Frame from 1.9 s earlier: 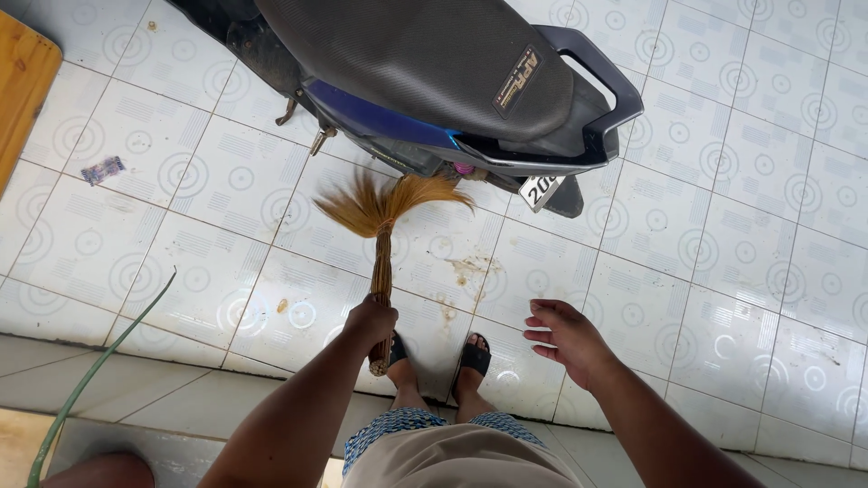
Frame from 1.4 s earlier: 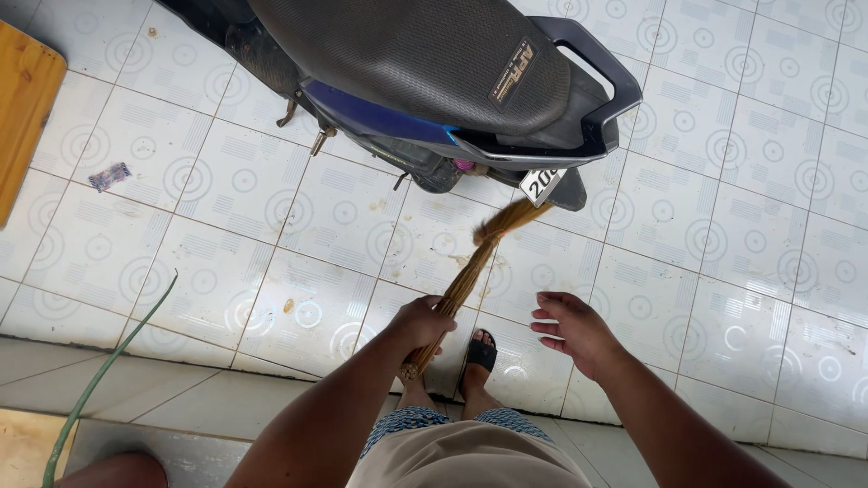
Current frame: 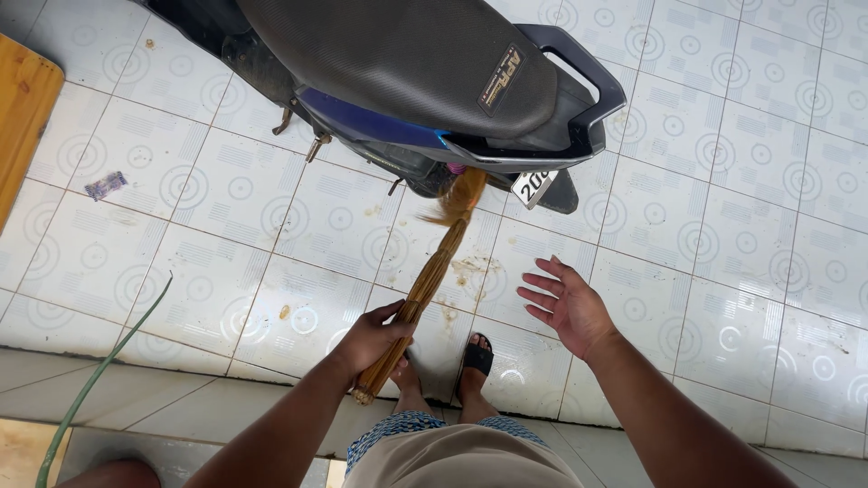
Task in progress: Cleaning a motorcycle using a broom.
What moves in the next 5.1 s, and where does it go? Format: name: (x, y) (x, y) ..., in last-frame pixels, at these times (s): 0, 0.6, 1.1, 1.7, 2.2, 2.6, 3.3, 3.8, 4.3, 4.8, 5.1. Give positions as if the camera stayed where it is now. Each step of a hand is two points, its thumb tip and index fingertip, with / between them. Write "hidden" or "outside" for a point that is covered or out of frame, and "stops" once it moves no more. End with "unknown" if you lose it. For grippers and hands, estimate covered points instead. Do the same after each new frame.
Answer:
straw broom: (431, 277) (432, 281) (386, 274) (336, 262) (448, 259) (468, 262) (356, 261) (375, 271) (344, 247) (234, 258) (220, 198)
left hand: (412, 325)/(407, 306) (412, 330)/(411, 311) (364, 322)/(368, 306) (333, 316)/(340, 309) (455, 296)/(458, 297) (448, 302)/(452, 297) (381, 299)/(381, 292) (370, 325)/(367, 305) (336, 319)/(333, 295) (253, 325)/(251, 312) (223, 301)/(204, 263)
right hand: (556, 257)/(538, 261) (544, 267)/(528, 272) (532, 264)/(517, 270) (518, 258)/(505, 263) (551, 284)/(539, 286) (536, 287)/(526, 289) (508, 278)/(501, 283) (498, 269)/(492, 274) (451, 254)/(451, 255) (390, 245)/(394, 246) (347, 224)/(354, 224)

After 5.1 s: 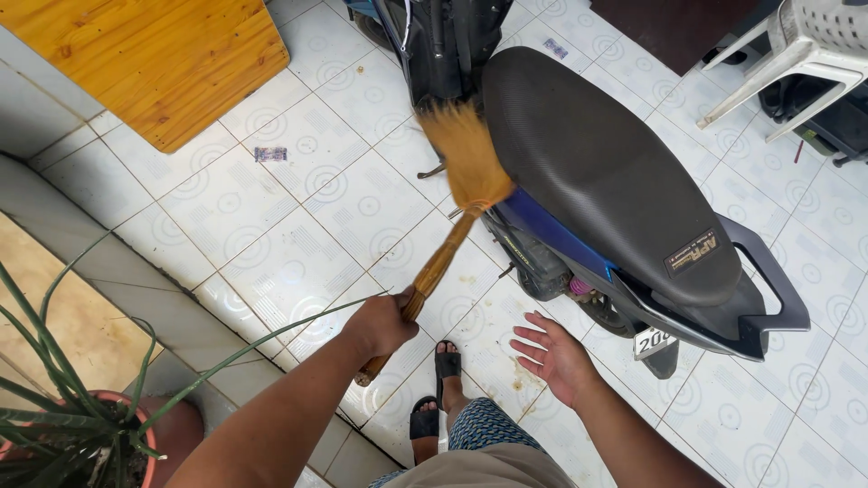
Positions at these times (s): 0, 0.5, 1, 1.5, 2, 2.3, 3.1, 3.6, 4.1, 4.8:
straw broom: (449, 244) (455, 279) (356, 154) (416, 217) (362, 125) (420, 222) (360, 110) (394, 97) (404, 108) (371, 117)
left hand: (409, 326)/(401, 284) (377, 329)/(407, 292) (317, 197)/(323, 176) (306, 189)/(354, 195) (305, 145)/(324, 130) (333, 226)/(371, 214) (325, 131)/(332, 134) (358, 114)/(370, 130) outside outside/(266, 4)
right hand: (538, 317)/(527, 315) (500, 247)/(490, 252) (505, 190)/(498, 200) (485, 232)/(481, 240) (486, 268)/(479, 273) (494, 281)/(487, 284) (420, 185)/(420, 190) (352, 90)/(346, 112) (356, 135)/(387, 148) (349, 140)/(365, 158)

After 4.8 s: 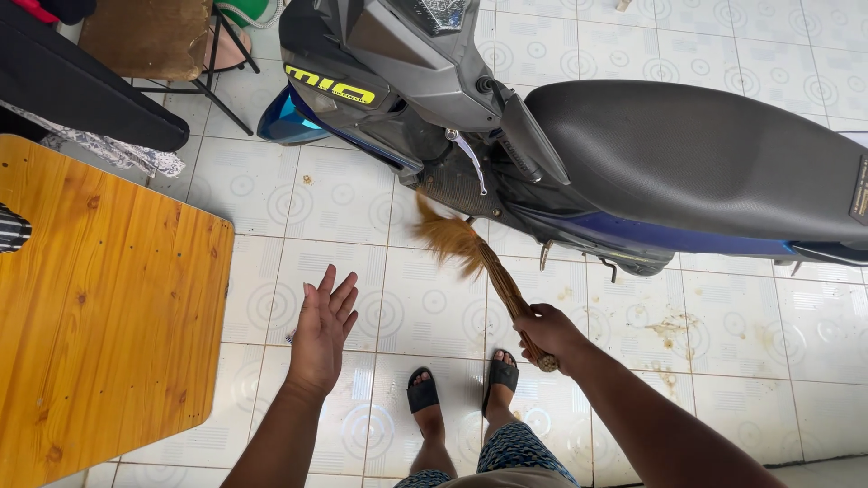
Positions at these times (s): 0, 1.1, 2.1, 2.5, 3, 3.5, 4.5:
straw broom: (496, 274) (482, 254) (558, 319) (470, 296) (468, 293) (467, 233) (448, 263)
left hand: (306, 283)/(334, 268) (309, 293)/(348, 271) (347, 301)/(378, 283) (325, 351)/(358, 324) (305, 383)/(340, 339) (225, 311)/(280, 277) (208, 241)/(276, 226)
right hand: (517, 324)/(523, 317) (510, 322)/(515, 298) (556, 346)/(550, 354) (494, 355)/(496, 347) (500, 339)/(499, 336) (495, 341)/(513, 301) (462, 380)/(494, 328)

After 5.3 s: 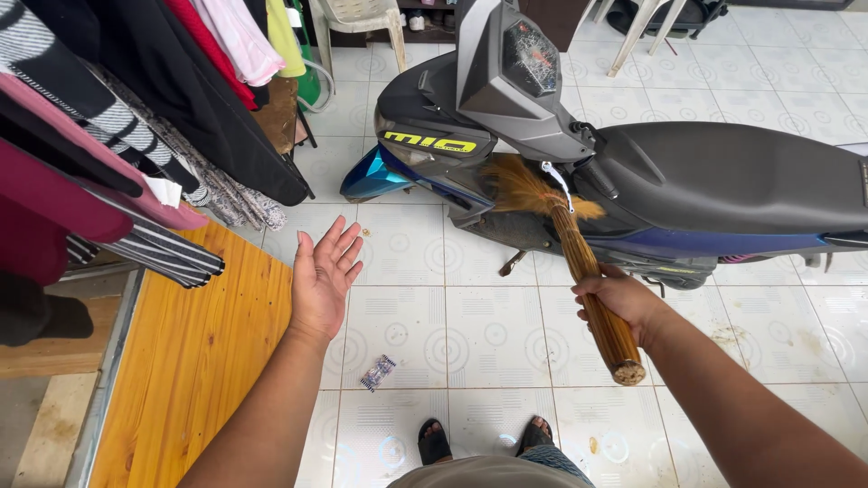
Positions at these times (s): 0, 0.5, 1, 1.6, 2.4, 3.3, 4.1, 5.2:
straw broom: (578, 251) (386, 241) (437, 226) (466, 218) (390, 209) (382, 218) (346, 241) (323, 237)
left hand: (297, 235)/(345, 217) (260, 262)/(309, 239) (229, 296)/(282, 270) (244, 278)/(293, 251) (220, 323)/(266, 299) (236, 301)/(275, 288) (169, 261)/(219, 253) (169, 268)/(221, 261)
right hand: (569, 292)/(585, 265) (421, 340)/(425, 272) (473, 314)/(472, 251) (473, 281)/(495, 234) (411, 271)/(415, 223) (452, 246)/(421, 225) (402, 267)/(372, 250) (389, 272)/(360, 251)

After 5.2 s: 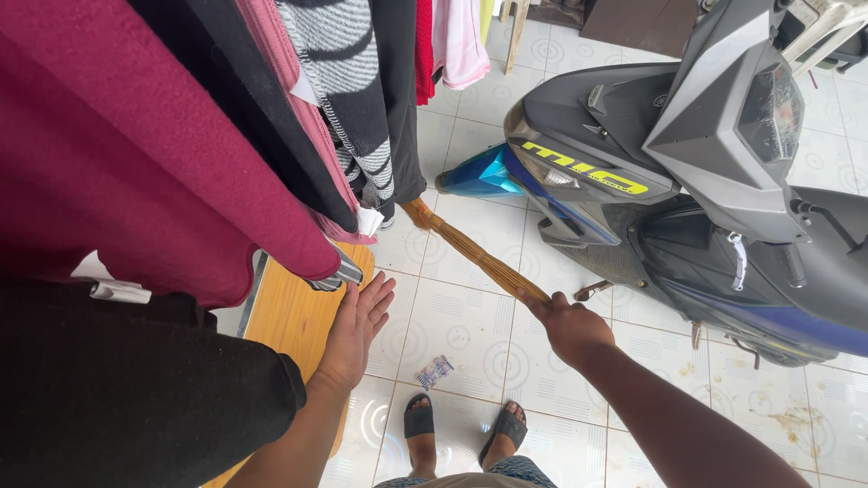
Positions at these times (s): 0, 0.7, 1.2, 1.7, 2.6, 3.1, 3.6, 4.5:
straw broom: (486, 263) (487, 200) (487, 249) (485, 257) (499, 254) (528, 261) (604, 301) (668, 353)
left hand: (348, 283)/(384, 274) (346, 287)/(382, 277) (329, 295)/(368, 284) (348, 288)/(385, 279) (378, 282)/(410, 273) (408, 314)/(432, 303) (484, 352)/(493, 333) (575, 376)/(569, 358)
right hand: (561, 326)/(525, 289) (512, 282)/(512, 234) (513, 308)/(514, 266) (522, 318)/(513, 275) (530, 323)/(526, 277) (583, 322)/(555, 289) (657, 353)/(633, 324) (738, 445)/(718, 396)

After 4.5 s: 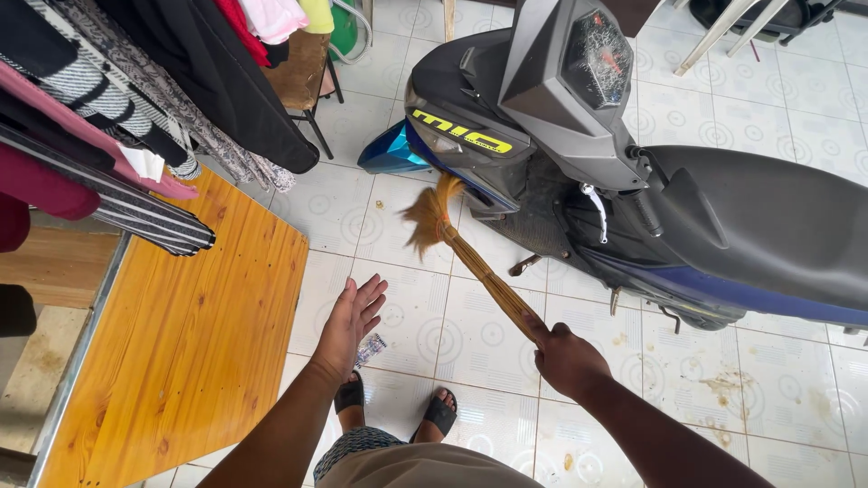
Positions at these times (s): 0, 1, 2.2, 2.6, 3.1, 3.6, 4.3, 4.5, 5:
straw broom: (486, 275) (557, 328) (663, 385) (530, 308) (665, 367) (721, 404) (770, 440) (836, 448) (803, 410)
left hand: (348, 281)/(377, 278) (428, 269)/(440, 272) (460, 170)/(482, 199) (456, 165)/(476, 199) (477, 197)/(500, 223) (603, 259)/(621, 281) (751, 297)/(757, 322) (758, 286)/(761, 313) (794, 260)/(789, 289)
right hand: (539, 353)/(529, 311) (561, 375)/(555, 386) (616, 385)/(609, 399) (500, 347)/(518, 340) (620, 392)/(643, 401) (700, 458)/(714, 451) outside outside (800, 476)/(808, 462)

